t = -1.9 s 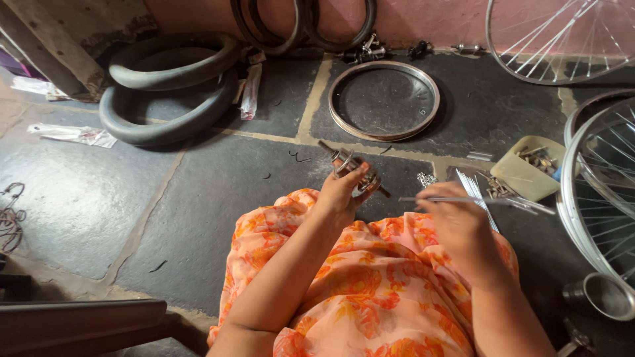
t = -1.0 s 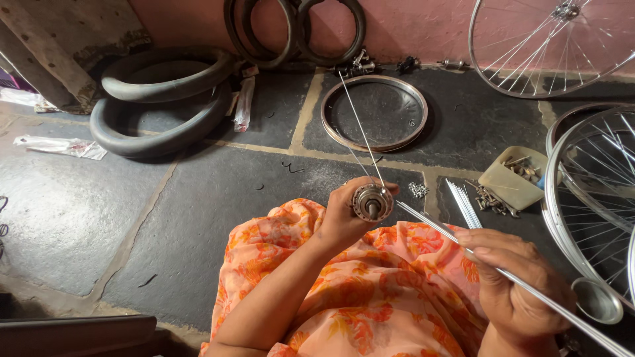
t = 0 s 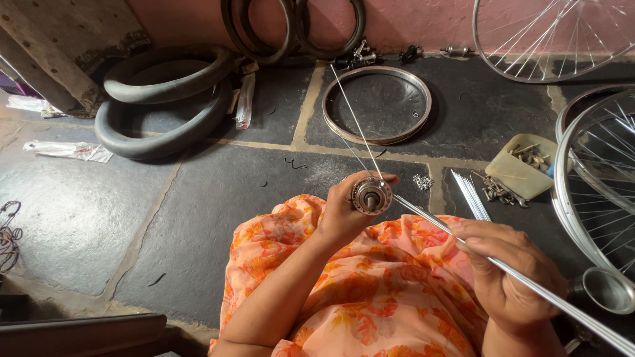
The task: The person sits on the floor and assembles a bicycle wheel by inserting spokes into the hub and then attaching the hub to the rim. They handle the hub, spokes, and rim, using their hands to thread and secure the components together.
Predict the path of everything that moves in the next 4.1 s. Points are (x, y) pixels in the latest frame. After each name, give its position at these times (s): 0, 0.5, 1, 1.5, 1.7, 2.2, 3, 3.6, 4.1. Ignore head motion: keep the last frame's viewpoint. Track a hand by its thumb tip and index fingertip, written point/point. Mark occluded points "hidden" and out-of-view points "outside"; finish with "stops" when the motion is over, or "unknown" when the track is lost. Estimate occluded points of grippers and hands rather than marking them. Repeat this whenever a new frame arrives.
metal bicycle wheel hub: (371, 196) (371, 196) (371, 193) (368, 189) (367, 188) (357, 182) (347, 176) (348, 176) (354, 179)
bunch of silver spokes: (511, 272) (506, 267) (497, 233) (396, 142) (380, 142) (361, 145) (389, 173) (502, 205) (495, 196)
left hand: (391, 200)/(393, 178) (390, 199)/(390, 179) (384, 201)/(383, 178) (383, 196)/(378, 181) (382, 194)/(374, 185) (372, 191)/(364, 184) (362, 185)/(357, 169) (363, 175)/(358, 159) (366, 183)/(363, 161)
right hand: (464, 239)/(478, 236) (459, 237)/(474, 233) (427, 211)/(433, 200) (397, 183)/(393, 177) (387, 186)/(384, 174) (378, 182)/(380, 171) (392, 208)/(385, 189) (450, 208)/(467, 203) (417, 207)/(427, 196)

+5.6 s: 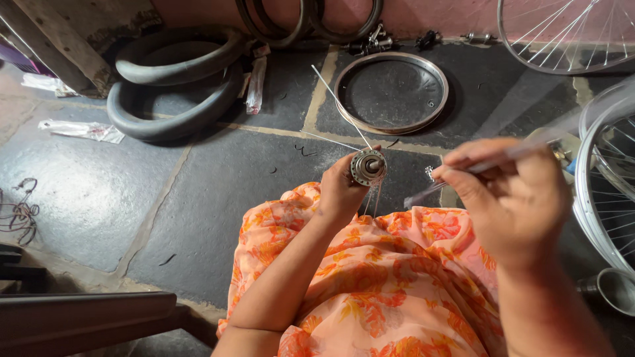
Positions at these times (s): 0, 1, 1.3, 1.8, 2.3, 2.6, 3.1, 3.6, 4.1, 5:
metal bicycle wheel hub: (368, 168) (379, 169) (381, 169) (380, 166) (383, 168) (383, 169) (388, 167) (392, 168) (385, 165) (382, 164)
bunch of silver spokes: (506, 157) (496, 171) (510, 137) (518, 215) (516, 212) (516, 212) (523, 194) (433, 135) (521, 210) (510, 224)
left hand: (377, 174)/(375, 151) (381, 180)/(381, 145) (376, 179)/(381, 143) (379, 175)/(375, 147) (375, 176)/(375, 146) (374, 177)/(375, 145) (380, 177)/(375, 139) (383, 179)/(377, 141) (380, 176)/(370, 139) (375, 172)/(365, 140)
right hand: (446, 172)/(468, 156) (423, 178)/(444, 170) (447, 166)/(464, 157) (460, 199)/(492, 195) (449, 198)/(480, 193) (444, 195)/(473, 193) (437, 184)/(468, 185) (419, 166)/(434, 160) (488, 200)/(507, 198) (451, 195)/(483, 200)

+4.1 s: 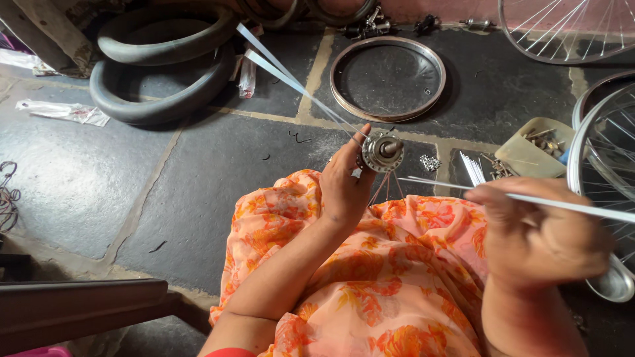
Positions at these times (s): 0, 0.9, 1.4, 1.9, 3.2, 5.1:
metal bicycle wheel hub: (382, 152) (379, 151) (382, 152) (385, 153) (383, 152) (398, 155)
bunch of silver spokes: (521, 198) (509, 212) (462, 143) (504, 207) hidden hidden
right hand: (487, 188)/(506, 186) (450, 183)/(483, 188) (430, 158)/(445, 146) (443, 192)/(475, 184) (404, 146)/(406, 131) (412, 145)/(417, 137)

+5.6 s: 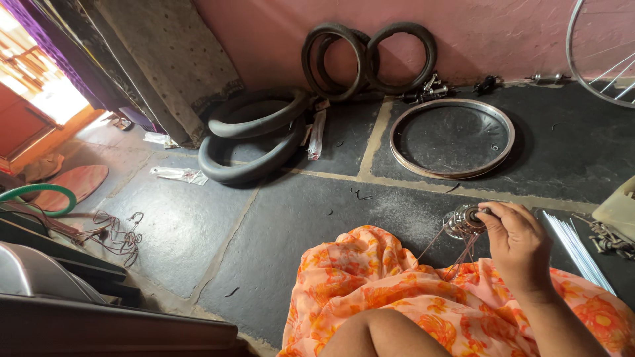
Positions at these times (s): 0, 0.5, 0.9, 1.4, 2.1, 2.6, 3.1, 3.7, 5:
metal bicycle wheel hub: (466, 221) (466, 215) (471, 186) (451, 195) (447, 200) (453, 199) (460, 196) (455, 193) (452, 193)
single silver spoke: hidden hidden hidden hidden hidden hidden outside outside (602, 317)
right hand: (482, 213)/(486, 204) (484, 198)/(487, 193) (484, 164)/(485, 153) (457, 181)/(456, 169) (602, 302)/(617, 303) (614, 311)/(629, 319) outside outside outside

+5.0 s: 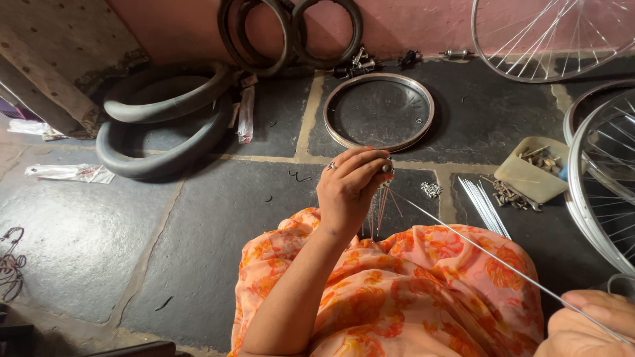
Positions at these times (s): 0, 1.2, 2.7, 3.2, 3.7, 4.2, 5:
single silver spoke: (501, 263) (395, 156) hidden hidden hidden hidden (396, 191)
left hand: (391, 171)/(386, 162) (385, 170)/(385, 160) (379, 164)/(390, 160) (381, 168)/(381, 160) stops
right hand: (599, 296)/(606, 285) (396, 144)/(390, 105) (412, 205)/(413, 191) (412, 205)/(412, 191) (552, 236)/(623, 238) (392, 218)/(391, 202) (407, 187)/(406, 184)

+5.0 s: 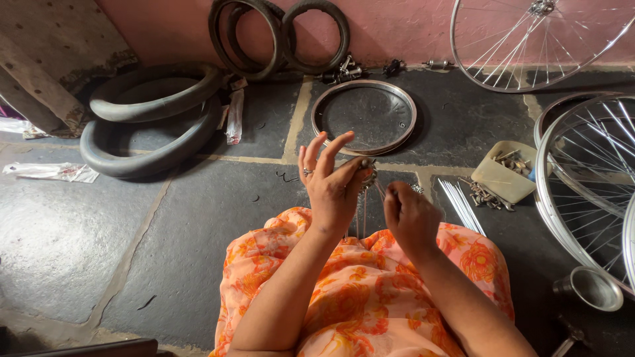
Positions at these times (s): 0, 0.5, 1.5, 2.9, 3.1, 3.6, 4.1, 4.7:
metal bicycle wheel hub: (365, 176) (373, 179) (377, 192) (430, 156) (418, 165) (391, 192) (418, 168) (414, 160)
single silver spoke: (381, 193) (462, 140) (492, 123) (475, 95) (478, 84) (464, 99) (473, 91) (478, 112)
left hand: (370, 170)/(366, 163) (386, 180)/(380, 171) (389, 196)/(386, 188) (371, 174)/(355, 152) (409, 218)/(388, 163) (408, 225)/(410, 214) (369, 222)/(363, 219) (333, 225)/(331, 221)
right hand: (392, 190)/(391, 187) (415, 165)/(428, 163) (407, 170)/(401, 169) (451, 127)/(443, 134) (448, 139)/(431, 142) (424, 174)/(407, 173) (452, 130)/(439, 130) (447, 140)/(436, 139)

